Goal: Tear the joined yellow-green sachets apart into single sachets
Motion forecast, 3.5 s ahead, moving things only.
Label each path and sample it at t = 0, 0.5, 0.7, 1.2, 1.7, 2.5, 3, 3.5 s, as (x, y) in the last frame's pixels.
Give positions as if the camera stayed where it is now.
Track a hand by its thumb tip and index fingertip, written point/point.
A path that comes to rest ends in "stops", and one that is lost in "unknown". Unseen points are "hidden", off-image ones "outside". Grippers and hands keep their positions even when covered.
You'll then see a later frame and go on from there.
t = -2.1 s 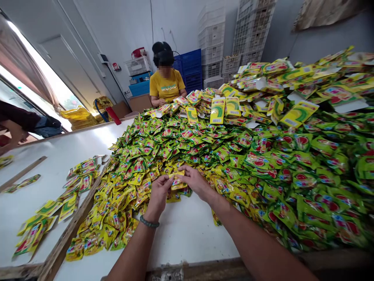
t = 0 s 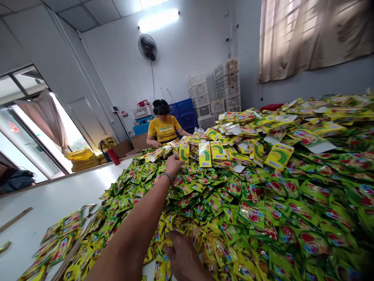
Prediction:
yellow sachet: hidden (173, 236) (170, 252) (181, 226) (176, 245) (167, 241) (170, 245) hidden
yellow-green small carton: (184, 153) (149, 242) (152, 260) (158, 265) (158, 277) (152, 279) outside (153, 279)
left hand: (186, 161)/(182, 161) (144, 227)/(146, 217) (147, 241)/(145, 231) (163, 270)/(162, 256) (159, 270)/(158, 267) (156, 277)/(161, 257) (160, 271)/(164, 256) (153, 258)/(162, 251)
right hand: (169, 248)/(165, 244) (171, 234)/(170, 233) (168, 249)/(168, 248) (175, 227)/(176, 224) (174, 244)/(172, 238) (165, 243)/(165, 236) (167, 250)/(166, 245) (163, 241)/(166, 245)

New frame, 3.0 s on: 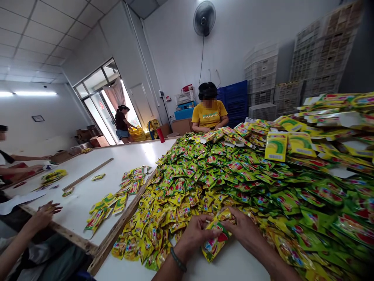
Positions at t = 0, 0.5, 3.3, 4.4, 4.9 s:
yellow-green small carton: hidden hidden (205, 138) (213, 212) (214, 210)
left hand: (221, 232)/(221, 224) (214, 220)/(218, 219) (203, 144)/(202, 139) (203, 213)/(204, 201) (207, 215)/(206, 207)
right hand: (224, 220)/(220, 217) (220, 211)/(220, 217) (224, 212)/(222, 211) (217, 217)/(216, 198) (218, 217)/(218, 206)

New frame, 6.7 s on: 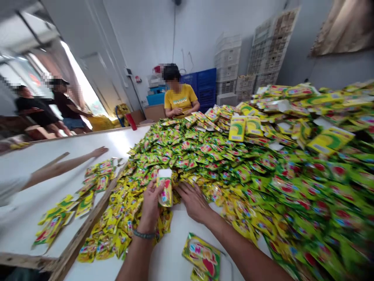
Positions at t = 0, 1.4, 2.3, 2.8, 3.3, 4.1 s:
yellow-green small carton: (165, 189) (193, 223) (193, 223) (193, 223) (195, 213) (187, 203)
green sachet: hidden (195, 191) (196, 191) (194, 193) (209, 183) (200, 192)
left hand: (167, 183)/(163, 177) (193, 193)/(188, 193) (195, 197)/(188, 193) (191, 188)/(186, 190) (199, 225)/(193, 216) (188, 197)/(186, 196)
right hand: (186, 198)/(176, 187) (192, 196)/(191, 193) (198, 189)/(197, 187) (195, 189)/(194, 183) (206, 180)/(208, 179) (198, 192)/(198, 189)

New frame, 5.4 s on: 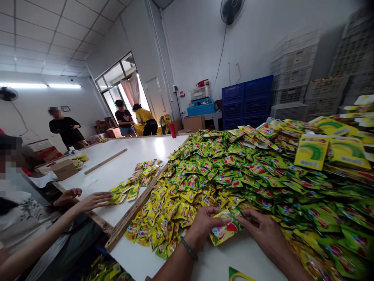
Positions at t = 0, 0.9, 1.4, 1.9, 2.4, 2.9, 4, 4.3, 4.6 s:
yellow-green small carton: (240, 276) (240, 276) (240, 276) (240, 276) (240, 276) (240, 276) (228, 218) (220, 221) (223, 224)
yellow-green small carton: (225, 228) (222, 226) (222, 221) (226, 224) (225, 227) hidden hidden hidden hidden
left hand: (231, 221)/(227, 217) (226, 215)/(224, 212) (223, 210)/(221, 207) (228, 215)/(229, 213) (234, 224)/(229, 217) (162, 169)/(152, 164) (237, 232)/(230, 217) (221, 218)/(220, 214) (224, 224)/(221, 215)
right hand: (236, 216)/(238, 220) (232, 216)/(228, 217) (238, 212)/(233, 213) (232, 220)/(229, 219) (227, 226)/(230, 237) (239, 214)/(236, 209) (256, 204)/(250, 197) (270, 205)/(262, 205) (259, 206)/(256, 207)

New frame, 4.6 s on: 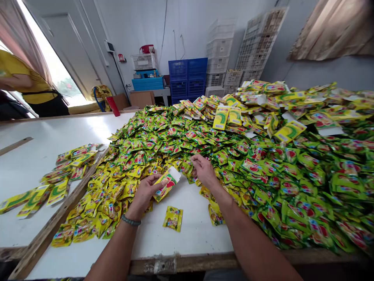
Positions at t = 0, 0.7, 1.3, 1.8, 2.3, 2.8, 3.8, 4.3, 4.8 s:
yellow-green small carton: (166, 183) (168, 187) (168, 188) (160, 180) (167, 185) (168, 191) (166, 186) hidden hidden
yellow sachet: (173, 219) (173, 219) (173, 219) (172, 221) (180, 171) (180, 179) hidden hidden hidden
green sachet: hidden (185, 173) (178, 177) (168, 168) hidden hidden hidden hidden hidden
left hand: (167, 183)/(165, 178) (170, 184)/(169, 182) (171, 183)/(170, 180) (161, 174)/(159, 172) (168, 180)/(168, 178) (172, 187)/(172, 183) (168, 177)/(167, 175) unknown
right hand: (191, 162)/(189, 163) (184, 169)/(185, 169) (179, 176)/(182, 179) (171, 226)/(177, 213) (179, 169)/(182, 168) (177, 176)/(180, 175) (171, 177)/(173, 168) (187, 166)/(184, 166) (183, 183)/(174, 182)

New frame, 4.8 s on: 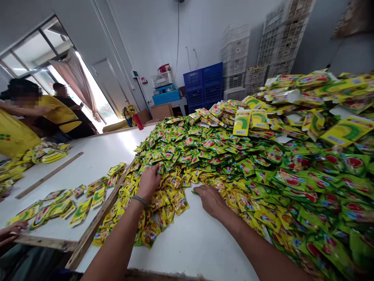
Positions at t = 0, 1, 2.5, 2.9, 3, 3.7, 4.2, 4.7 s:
green sachet: (196, 190) (204, 186) hidden hidden hidden (213, 174) (204, 185) (206, 177)
yellow-green small carton: hidden hidden hidden (230, 104) (216, 106) (184, 187) (195, 199) (183, 183)
left hand: (158, 174)/(160, 165) (192, 191)/(183, 190) (277, 138)/(292, 124) (234, 118)/(234, 115) (217, 117)/(216, 114) (188, 185)/(189, 184) (189, 190)/(189, 179) (182, 187)/(176, 172)
right hand: (203, 195)/(193, 193) (198, 183)/(199, 179) unknown

